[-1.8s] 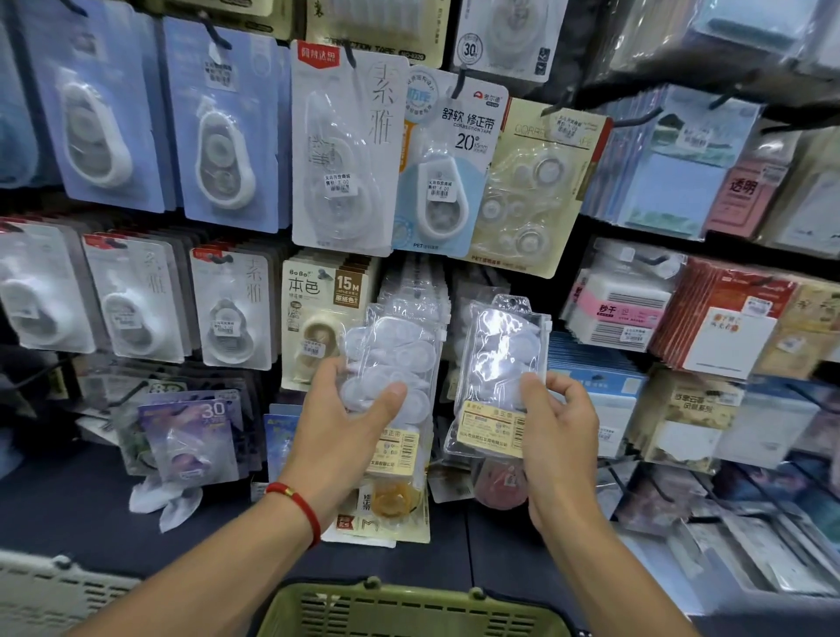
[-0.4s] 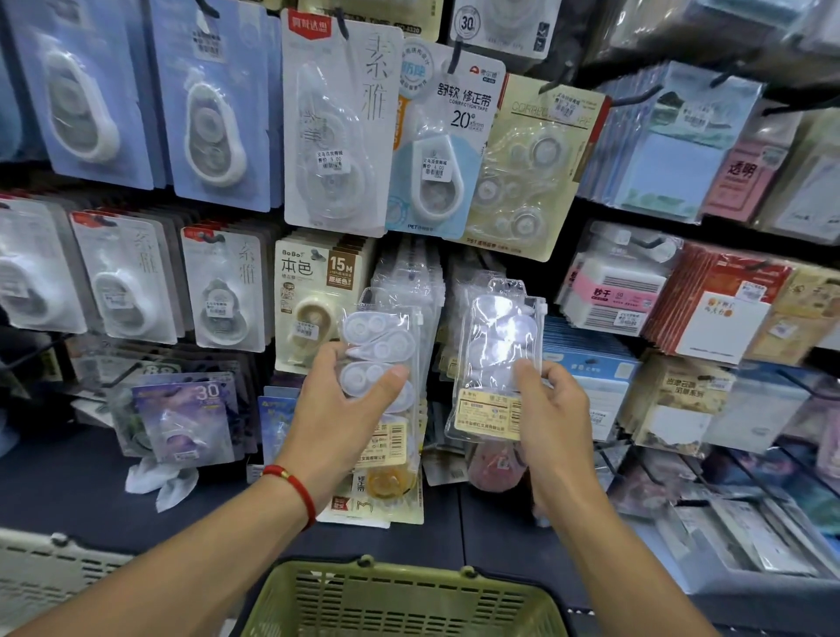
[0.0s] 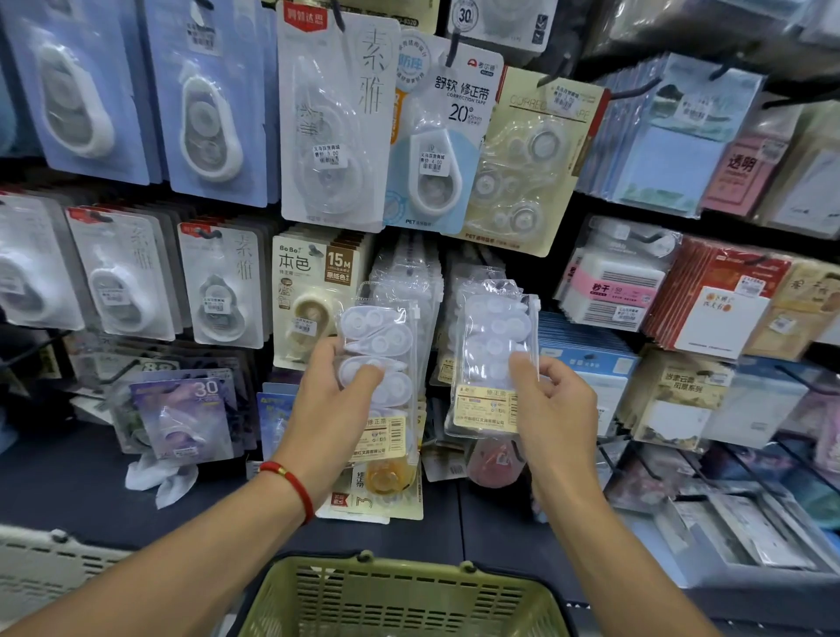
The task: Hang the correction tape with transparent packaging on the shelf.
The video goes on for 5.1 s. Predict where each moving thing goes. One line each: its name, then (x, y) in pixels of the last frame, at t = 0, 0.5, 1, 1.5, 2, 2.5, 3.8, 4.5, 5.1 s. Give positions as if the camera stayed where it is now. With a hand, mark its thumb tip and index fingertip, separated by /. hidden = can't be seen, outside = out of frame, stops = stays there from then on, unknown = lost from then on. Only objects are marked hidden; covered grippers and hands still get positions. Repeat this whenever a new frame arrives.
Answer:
clear correction tape pack: (495, 364) (481, 307) hidden hidden hidden hidden hidden hidden hidden
clear correction tape pack: (377, 376) (427, 388) (489, 366) (489, 356) (443, 489) (448, 479) (481, 405) (485, 357) (469, 312)
left hand: (376, 360)/(373, 338) (421, 389)/(420, 355) (448, 431)/(449, 369) (445, 431)/(449, 366) (373, 478)/(386, 460) (364, 575)/(370, 525) (479, 390)/(481, 384) (467, 364)/(453, 324) (389, 392)/(415, 340)
right hand: (518, 351)/(509, 366) (454, 379)/(445, 381) (522, 367)/(509, 373) (519, 362)/(509, 368) (477, 452)/(470, 456) (443, 522)/(464, 499) (513, 401)/(515, 395) (524, 350)/(521, 344) (467, 391)/(469, 346)

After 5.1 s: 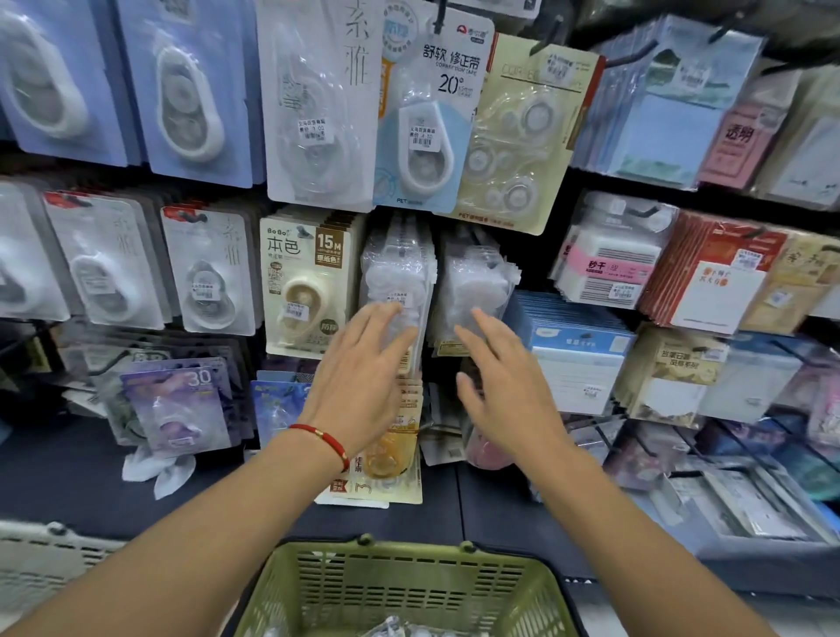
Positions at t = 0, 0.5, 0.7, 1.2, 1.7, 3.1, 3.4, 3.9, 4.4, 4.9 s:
clear correction tape pack: hidden hidden hidden hidden hidden hidden hidden outside (302, 605) (250, 600)
clear correction tape pack: hidden hidden hidden hidden hidden outside outside outside (258, 579) (204, 582)
left hand: (385, 375)/(410, 323) (357, 409)/(393, 350) (336, 459)/(360, 435) outside outside/(338, 632) outside outside outside (308, 618)/(265, 606) (251, 617)/(209, 597)
right hand: (463, 373)/(464, 328) (463, 356)/(460, 329) (440, 424)/(430, 422) outside outside outside/(406, 626) outside/(380, 626) outside/(437, 612) (338, 595)/(338, 623) outside

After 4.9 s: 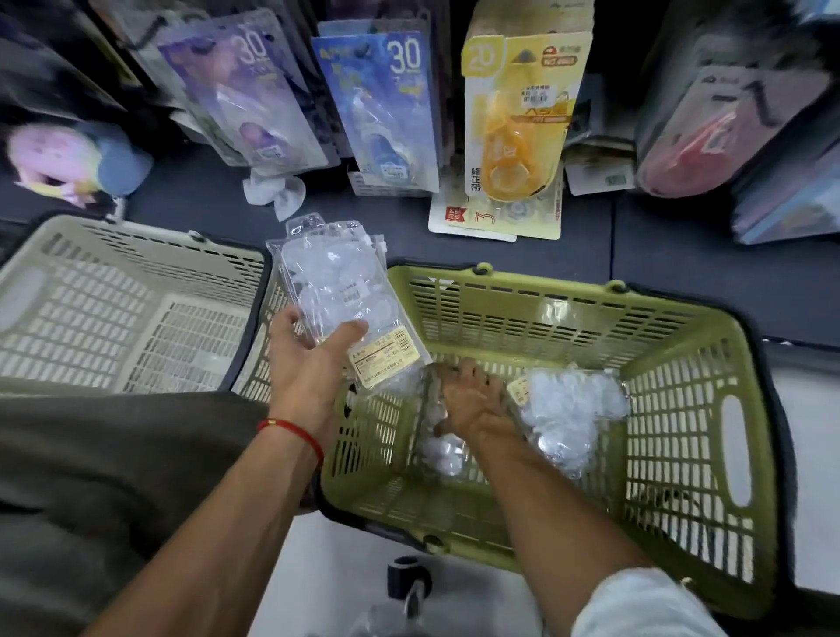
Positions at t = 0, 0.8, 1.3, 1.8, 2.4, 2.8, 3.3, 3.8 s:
clear correction tape pack: (444, 427) (644, 192) hidden hidden hidden hidden hidden hidden
clear correction tape pack: (357, 309) (463, 213) hidden hidden hidden hidden hidden hidden
clear correction tape pack: (312, 289) (410, 192) outside outside outside outside outside outside
left hand: (362, 323)/(322, 302) (473, 222)/(434, 208) unknown
right hand: (437, 426)/(445, 360) (607, 257)/(623, 222) outside outside outside unknown

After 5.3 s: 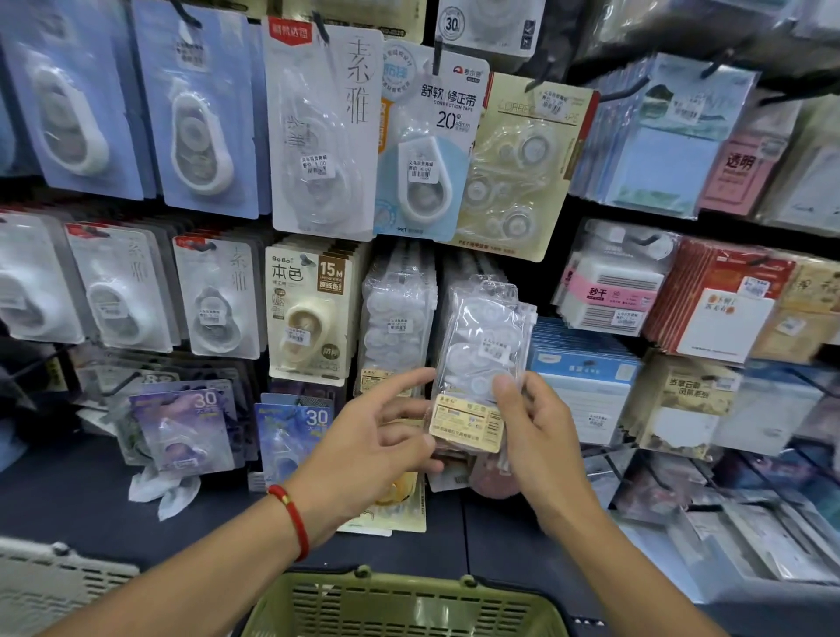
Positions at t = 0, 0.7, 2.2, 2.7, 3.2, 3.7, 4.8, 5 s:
clear correction tape pack: (480, 370) (465, 346) stops
left hand: (425, 443)/(433, 376) (400, 423)/(418, 358) outside outside outside outside outside/(265, 635) outside/(173, 632)
right hand: (502, 370)/(495, 405) (462, 410)/(463, 363) outside outside outside outside (304, 609)/(292, 604) outside

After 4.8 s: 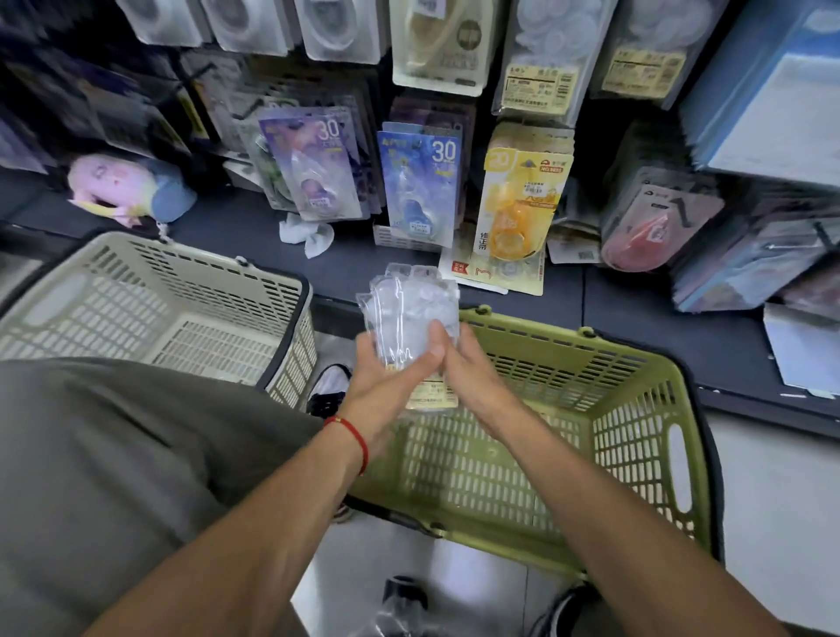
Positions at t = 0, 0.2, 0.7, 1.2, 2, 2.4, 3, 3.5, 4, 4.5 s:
clear correction tape pack: (400, 393) (400, 393) (404, 390) (426, 418) (623, 234) (753, 41) (742, 12) outside hidden hidden
clear correction tape pack: (423, 339) (364, 324) (357, 333) (365, 346) (544, 201) (590, 18) outside (599, 33) outside (717, 24)
clear correction tape pack: (381, 328) (321, 314) (310, 321) (319, 332) (479, 173) outside outside outside outside outside
left hand: (445, 346)/(406, 329) (377, 331)/(335, 316) (371, 335)/(326, 332) (378, 355)/(335, 339) (595, 209)/(483, 165) (609, 29)/outside outside (625, 32)/outside outside outside
right hand: (439, 313)/(424, 319) (414, 350)/(419, 353) (383, 405)/(406, 358) (428, 406)/(427, 390) (618, 217)/(603, 222) (742, 36)/(757, 30) outside (627, 41)/(632, 27) outside outside

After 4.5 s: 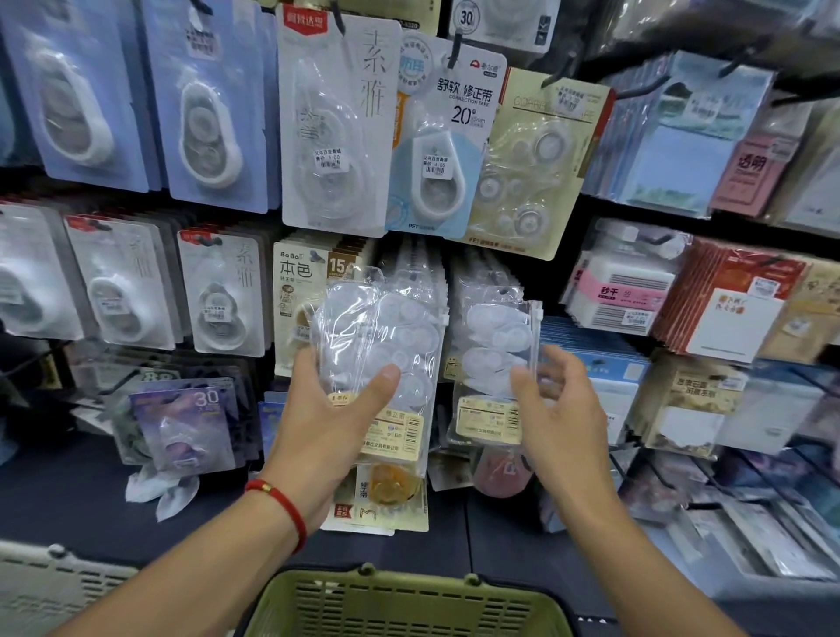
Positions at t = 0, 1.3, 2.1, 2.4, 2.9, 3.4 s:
clear correction tape pack: (495, 372) (489, 329) hidden hidden hidden hidden
clear correction tape pack: (400, 376) (408, 396) (497, 372) (495, 327) hidden hidden
clear correction tape pack: (346, 352) hidden (396, 395) (420, 400) (497, 377) (494, 373)
left hand: (401, 361)/(349, 330) (405, 408)/(401, 376) (415, 408)/(402, 378) (422, 433)/(425, 383) (444, 461)/(457, 392) (435, 452)/(446, 383)
right hand: (519, 362)/(531, 343) (466, 390)/(457, 391) (530, 356)/(510, 371) (463, 392)/(455, 386) (520, 359)/(506, 369) (519, 363)/(532, 347)

